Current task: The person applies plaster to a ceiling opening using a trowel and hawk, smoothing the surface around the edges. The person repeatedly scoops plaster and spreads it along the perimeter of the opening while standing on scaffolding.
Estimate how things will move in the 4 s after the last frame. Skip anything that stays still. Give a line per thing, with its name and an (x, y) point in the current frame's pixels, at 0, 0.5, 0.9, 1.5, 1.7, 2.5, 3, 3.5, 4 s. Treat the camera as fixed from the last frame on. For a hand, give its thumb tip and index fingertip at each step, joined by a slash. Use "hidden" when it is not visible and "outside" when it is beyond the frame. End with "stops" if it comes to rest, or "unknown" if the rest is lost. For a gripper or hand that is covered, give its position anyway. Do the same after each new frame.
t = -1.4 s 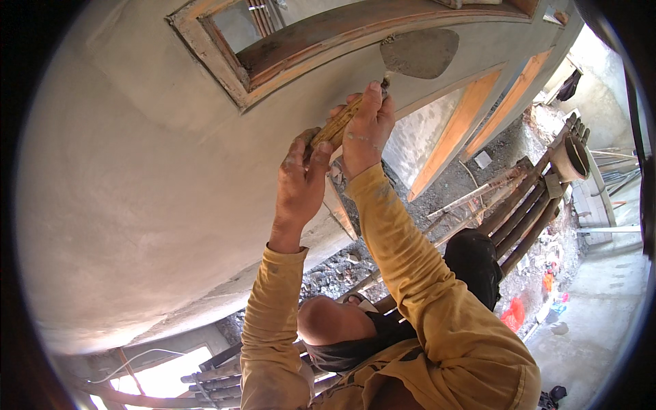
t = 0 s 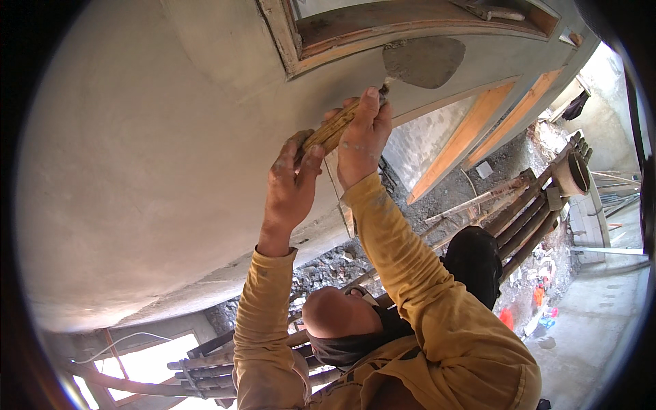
steel trowel with wooden handle: (390, 82) (375, 87) (364, 91) (346, 98) (338, 101) (311, 116) (381, 158) (494, 193) (478, 242)
left hand: (318, 145)/(313, 134) (303, 156)/(298, 142) (292, 163)/(288, 149) (273, 173)/(272, 160) (266, 177)/(266, 163) (242, 194)/(239, 177) (291, 232)/(280, 202) (388, 130)/(385, 100) (389, 14)/(351, 5)
right hand: (373, 89)/(361, 98) (358, 95)/(347, 105) (346, 100)/(337, 109) (328, 109)/(318, 118) (318, 113)/(312, 121) (284, 133)/(286, 126) (354, 174)/(350, 157) (493, 208)/(498, 205) (486, 252)/(486, 247)

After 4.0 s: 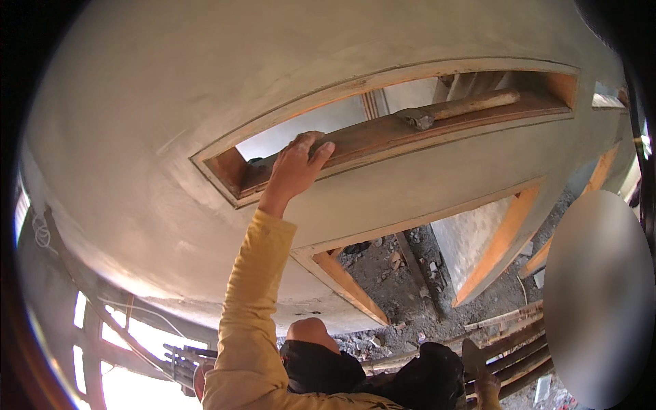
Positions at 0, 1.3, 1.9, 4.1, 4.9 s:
steel trowel with wooden handle: (475, 363) (516, 355) (512, 357) hidden hidden
left hand: (328, 146)/(314, 136) (313, 124)/(306, 125) (294, 114)/(288, 123) (375, 118)/(359, 114) (343, 336)/(341, 331)
right hand: (477, 375)/(483, 370) (498, 369)/(502, 373) (494, 373)/(499, 378) (512, 345)/(520, 350) (500, 276)/(504, 269)

